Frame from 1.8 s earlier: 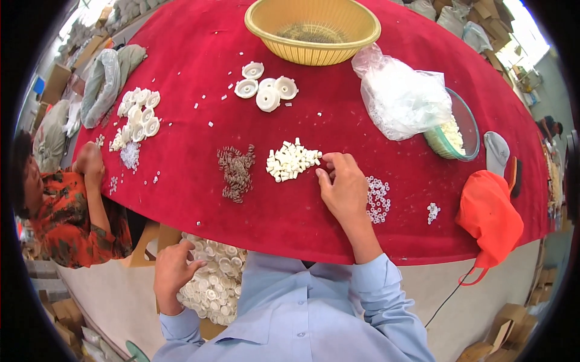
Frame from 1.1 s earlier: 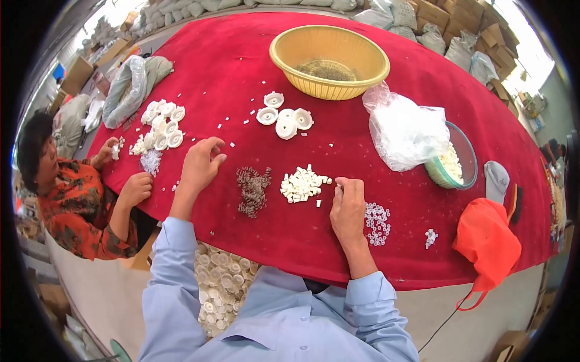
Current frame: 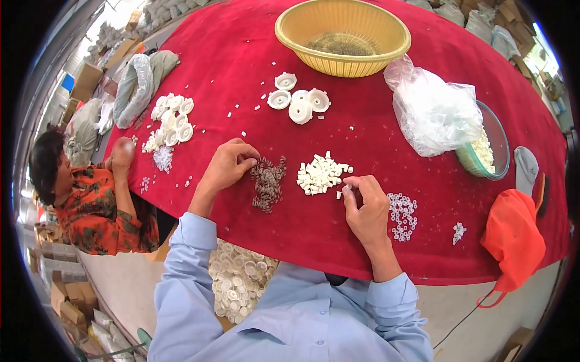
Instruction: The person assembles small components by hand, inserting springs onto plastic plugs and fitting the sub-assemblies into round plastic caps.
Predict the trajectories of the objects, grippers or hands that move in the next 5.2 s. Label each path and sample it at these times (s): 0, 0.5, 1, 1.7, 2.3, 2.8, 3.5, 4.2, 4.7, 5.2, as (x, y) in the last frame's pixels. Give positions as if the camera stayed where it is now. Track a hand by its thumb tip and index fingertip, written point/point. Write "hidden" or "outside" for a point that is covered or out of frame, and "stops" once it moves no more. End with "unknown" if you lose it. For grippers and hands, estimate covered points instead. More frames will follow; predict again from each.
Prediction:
small cream plastic plug: (349, 186) (350, 187) (340, 197) (338, 199) (333, 212) (324, 223) (326, 221) (321, 229) (324, 236) (325, 242)
small metal coil spring: hidden (254, 154) (301, 185) (305, 207) (310, 220) (316, 226) (318, 226) (317, 229) (318, 235) (320, 241)
left hand: (254, 162)/(256, 154) (251, 158)/(250, 153) (299, 185)/(298, 181) (300, 212)/(298, 210) (307, 227)/(301, 221) (312, 230)/(310, 224) (312, 229)/(311, 223) (311, 230)/(310, 225) (313, 238)/(312, 232) (316, 239)/(319, 237)
right hand: (347, 191)/(349, 182) (349, 189)/(350, 181) (331, 196)/(328, 182) (329, 200)/(327, 189) (335, 216)/(327, 204) (331, 229)/(321, 214) (333, 229)/(323, 212) (330, 237)/(316, 217) (331, 241)/(321, 223) (325, 244)/(323, 232)

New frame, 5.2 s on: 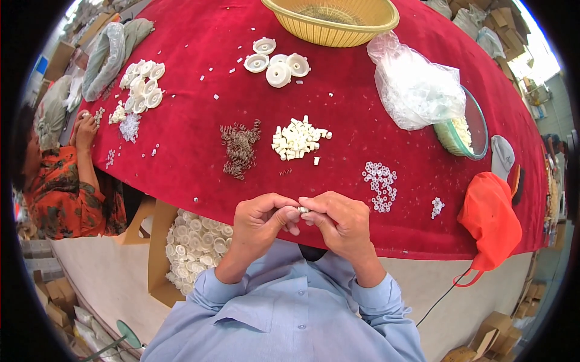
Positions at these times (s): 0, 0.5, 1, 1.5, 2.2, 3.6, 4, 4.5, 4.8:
round white plastic cap: (278, 74) (278, 74) (277, 75) (267, 123) (313, 202) (320, 211) (316, 209) (299, 215) (300, 215)
small cream plastic plug: (304, 210) (299, 210) (313, 199) (327, 195) (313, 211) (318, 217) hidden hidden hidden
small metal coil spring: (298, 210) (305, 201) (311, 193) (325, 190) (311, 207) hidden hidden hidden hidden
left hand: (293, 208)/(297, 205) (293, 207)/(294, 203) (283, 89)/(279, 62) (255, 112)/(270, 106) (301, 206)/(309, 195) (307, 216)/(315, 203) (309, 219)/(310, 197) (300, 216)/(300, 201) (301, 214)/(302, 198)
right hand: (303, 213)/(301, 199) (301, 216)/(303, 210) (310, 206)/(318, 203) (324, 203)/(331, 198) (313, 217)/(319, 210) (320, 216)/(323, 200) (315, 210)/(321, 196) (347, 205)/(347, 193) (370, 174)/(367, 170)

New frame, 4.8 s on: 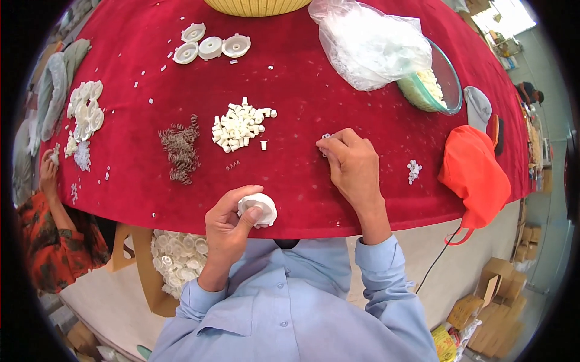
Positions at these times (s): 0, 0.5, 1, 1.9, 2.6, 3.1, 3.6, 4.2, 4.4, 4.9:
round white plastic cap: (258, 209) (260, 227) (264, 243) (255, 243) (248, 247) (234, 243) hidden hidden hidden hidden
small cream plastic plug: (264, 145) (264, 145) (264, 145) (264, 145) (264, 145) (264, 145) (270, 145) (258, 178) (260, 186) (258, 205)
small metal coil spring: (232, 165) (232, 165) (232, 165) (232, 165) (232, 165) (232, 165) (232, 165) (247, 180) (249, 188) (253, 205)
small translucent ring washer: hidden (293, 183) (259, 226) (249, 228) hidden hidden hidden hidden hidden hidden
left hand: (259, 207)/(258, 189) (255, 219)/(251, 219) (258, 238)/(259, 237) (246, 231)/(244, 223) (251, 241)/(238, 235) (236, 246)/(234, 232) (218, 196)/(208, 184) (241, 183)/(240, 178) (245, 188)/(243, 182) (244, 196)/(253, 199)
right hand: (330, 147)/(325, 143) (298, 184)/(299, 181) (266, 217)/(260, 219) (258, 223)/(251, 224) (262, 240)/(259, 221) (249, 215)/(245, 210) (271, 150)/(273, 139) (260, 182)/(262, 173) (261, 190)/(264, 180) (259, 208)/(262, 200)

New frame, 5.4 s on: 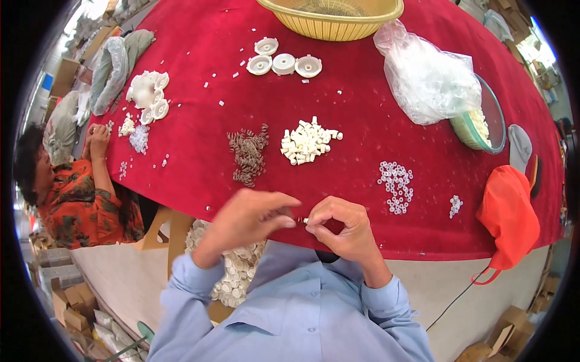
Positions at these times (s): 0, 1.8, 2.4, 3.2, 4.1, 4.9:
round white plastic cap: (259, 64) (320, 202) (326, 216) (321, 211) (308, 216) (311, 249)
small cream plastic plug: (306, 220) (322, 212) hidden hidden hidden hidden
small metal coil spring: (300, 220) (320, 209) hidden hidden hidden hidden
small translucent ring washer: hidden hidden hidden hidden (382, 182) (313, 231)
left hand: (289, 211)/(292, 201) (315, 211)/(314, 196) (319, 225)/(322, 209) (316, 223)/(315, 200) (306, 215)/(305, 202) (305, 245)/(302, 239)
right hand: (309, 228)/(311, 223) (326, 215)/(329, 210) (327, 221)/(335, 204) (322, 211)/(326, 197) (386, 186)/(385, 183) (317, 232)/(314, 229)

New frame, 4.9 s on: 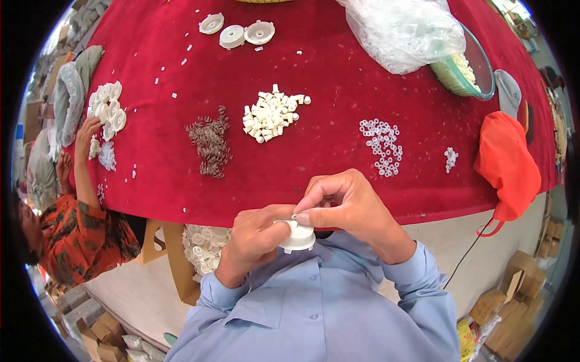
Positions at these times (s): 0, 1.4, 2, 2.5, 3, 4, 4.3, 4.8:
round white plastic cap: (297, 236) (281, 249) (284, 249) (289, 240) hidden hidden hidden hidden
small metal coil spring: hidden hidden hidden hidden hidden (199, 126) (181, 112) (173, 106)
small translucent ring washer: (295, 217) (274, 232) hidden hidden hidden hidden hidden hidden
left hand: (292, 231)/(285, 227) (288, 241)/(271, 233) (298, 246)/(273, 236) (284, 239)/(284, 230) (199, 238)/(190, 223) (195, 131)/(193, 124) (177, 116)/(172, 114) (171, 111)/(170, 108)
right hand: (300, 217)/(295, 214) (278, 265)/(278, 235) (294, 239)/(295, 242) (293, 239)/(308, 224) (273, 224)/(265, 205) (282, 206)/(279, 196) stops

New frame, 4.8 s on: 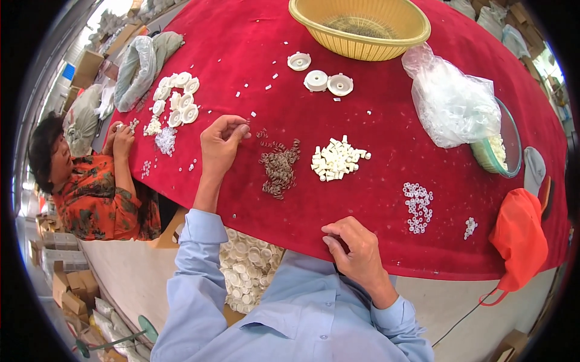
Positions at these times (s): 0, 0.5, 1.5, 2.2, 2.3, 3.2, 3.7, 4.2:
small cream plastic plug: (368, 156) (368, 156) (368, 156) (339, 205) (340, 205) (333, 215) stops
small metal coil spring: (247, 122) (276, 168) (330, 203) (331, 206) (331, 206) (327, 215) stops
left hand: (245, 126)/(244, 123) (269, 166)/(269, 163) (325, 206)/(324, 199) (327, 209)/(326, 201) (327, 211)/(327, 203) (323, 211)/(327, 208) (326, 214)/(329, 216) (330, 218)/(331, 213)
right hand: (327, 238)/(328, 229) (338, 228)/(339, 213) (373, 160)/(375, 150) (344, 208)/(343, 200) (342, 210)/(342, 199) (336, 216)/(338, 207) (337, 219)/(341, 204) (339, 219)/(339, 209)

